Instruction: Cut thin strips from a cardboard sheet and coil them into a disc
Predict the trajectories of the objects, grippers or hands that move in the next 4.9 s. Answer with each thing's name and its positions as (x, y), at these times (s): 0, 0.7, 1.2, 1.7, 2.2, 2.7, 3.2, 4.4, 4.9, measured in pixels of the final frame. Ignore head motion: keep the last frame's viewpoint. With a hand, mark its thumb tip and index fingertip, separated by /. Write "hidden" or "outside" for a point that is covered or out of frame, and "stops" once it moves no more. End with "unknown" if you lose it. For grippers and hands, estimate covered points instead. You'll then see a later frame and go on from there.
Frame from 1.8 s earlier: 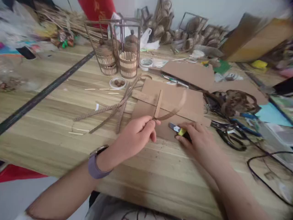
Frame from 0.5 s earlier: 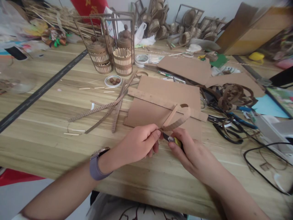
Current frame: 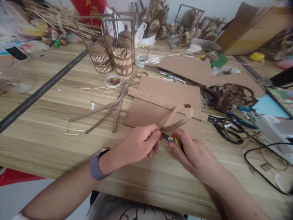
corrugated cardboard strip: (162, 128) (163, 130) (167, 130) (164, 130) (168, 136) (172, 140) (168, 140) (167, 137) (168, 141)
black and yellow utility knife: (180, 144) (179, 144) (181, 139) (187, 133) (193, 136) stops
curled brown paper liner strip: (189, 115) (187, 116) (189, 115) (186, 113) (192, 126) (201, 131) (199, 127) (205, 129) (198, 126)
left hand: (160, 132)/(158, 144) (164, 135)/(159, 148) (166, 134)/(165, 146) (164, 132)/(165, 139) (167, 140)/(165, 153) (169, 147)/(168, 154) (174, 147)/(166, 155) (168, 141)/(168, 152) (166, 144)/(165, 157)
right hand: (171, 141)/(166, 134) (169, 140)/(165, 139) (176, 139)/(169, 132) (171, 132)/(174, 122) (170, 140)/(168, 138) (177, 141)/(174, 143) (174, 144)/(170, 146) (173, 144)/(169, 144) (177, 140)/(175, 145)

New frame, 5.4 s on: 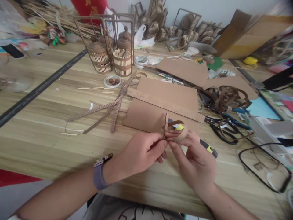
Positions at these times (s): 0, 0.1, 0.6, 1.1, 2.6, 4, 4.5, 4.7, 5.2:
corrugated cardboard strip: (165, 138) (166, 138) (167, 141) (165, 140) (159, 158) (153, 166) (147, 169) (146, 169) (143, 171)
curled brown paper liner strip: (185, 130) (187, 131) (192, 129) (193, 128) (196, 130) (195, 132) (185, 131) (186, 128) (180, 131)
left hand: (167, 141)/(165, 155) (167, 142)/(166, 156) (170, 145)/(168, 154) (167, 142)/(166, 156) (169, 148)/(163, 158) (167, 145)/(164, 159) (167, 146)/(160, 157) (166, 147)/(158, 157) (164, 149)/(157, 155)
right hand: (170, 142)/(169, 147) (170, 143)/(169, 149) (174, 143)/(174, 146) (171, 143)/(170, 146) (175, 143)/(176, 146) (166, 149)/(169, 139) (169, 143)/(170, 137) (170, 142)/(171, 136) (169, 142)/(171, 132)

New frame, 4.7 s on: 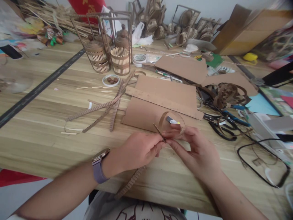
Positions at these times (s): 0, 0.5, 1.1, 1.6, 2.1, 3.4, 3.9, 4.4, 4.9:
corrugated cardboard strip: (144, 166) (142, 168) (141, 169) (139, 170) (139, 171) (129, 171) stops
curled brown paper liner strip: (183, 125) (178, 128) (182, 126) (177, 124) (173, 124) (187, 126) (183, 119) (185, 120) (189, 118)
left hand: (164, 144)/(157, 154) (162, 146)/(155, 153) (164, 147)/(158, 153) (164, 145)/(159, 147) (163, 145)/(157, 148) (166, 151)/(161, 161) (163, 143)/(158, 152) (166, 142)/(158, 149) (165, 141)/(156, 150)
right hand: (167, 140)/(169, 133) (167, 139)/(169, 129) (169, 139)/(172, 127) (164, 142)/(169, 125) (166, 140)/(167, 124) (171, 137)/(174, 124) (167, 139)/(164, 140) (166, 140)/(165, 140) (170, 137)/(167, 139)

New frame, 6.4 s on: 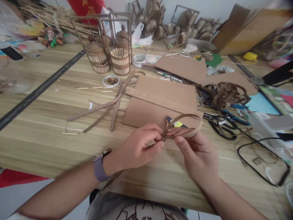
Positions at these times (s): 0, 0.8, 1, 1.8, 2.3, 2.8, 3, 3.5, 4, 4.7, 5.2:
corrugated cardboard strip: (125, 172) (134, 173) (132, 172) (124, 177) (129, 175) (135, 174) (132, 175) (133, 173) (135, 176) (140, 173) (133, 175)
curled brown paper liner strip: (199, 122) (196, 124) (191, 122) (192, 121) (197, 120) (188, 119) (189, 121) (189, 120) (188, 119) (190, 115) (181, 119)
left hand: (163, 143)/(158, 150) (161, 138)/(159, 149) (163, 138)/(159, 150) (165, 142)/(161, 148) (170, 144)/(160, 150) (165, 141)/(157, 151) (163, 142)/(156, 152) (167, 143)/(154, 150) (164, 140)/(161, 152) (168, 142)/(157, 151) (164, 138)/(157, 151)
right hand: (175, 135)/(171, 137) (163, 140)/(163, 135) (164, 141)/(164, 136) (165, 139)/(162, 138) (168, 138)/(166, 139) (168, 139)/(165, 141) (168, 140)/(165, 142) (171, 136)/(168, 136) (169, 140)/(166, 142) (175, 133)/(168, 134) (166, 141)/(165, 135)

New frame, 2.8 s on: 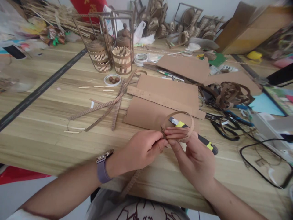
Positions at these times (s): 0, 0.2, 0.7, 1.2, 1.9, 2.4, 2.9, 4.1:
corrugated cardboard strip: (137, 173) (134, 174) (135, 172) (136, 175) (141, 172) (135, 174) (128, 176) (129, 174)
curled brown paper liner strip: (191, 119) (192, 121) (192, 120) (191, 119) (193, 115) (184, 119) (174, 115) (179, 124)
right hand: (170, 139)/(167, 141) (170, 140)/(167, 142) (174, 135)/(170, 136) (171, 139)/(168, 142) (177, 133)/(170, 134) (168, 141)/(167, 134) (172, 139)/(169, 137) (170, 135)/(168, 133)

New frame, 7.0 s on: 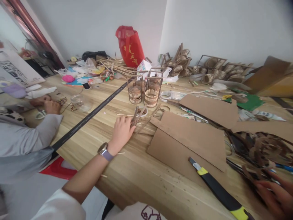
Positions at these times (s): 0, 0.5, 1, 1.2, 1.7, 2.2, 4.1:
corrugated cardboard strip: (132, 122) (132, 122) (123, 135) (123, 135) (123, 135) (123, 135) hidden
black and yellow utility knife: (215, 188) (215, 188) (215, 188) (215, 188) (219, 190) (216, 188) (201, 178)
left hand: (134, 127)/(133, 121) (137, 131)/(135, 128) (146, 137)/(146, 135) (152, 146)/(152, 142) (149, 154)/(150, 148) (146, 162)/(150, 151) unknown

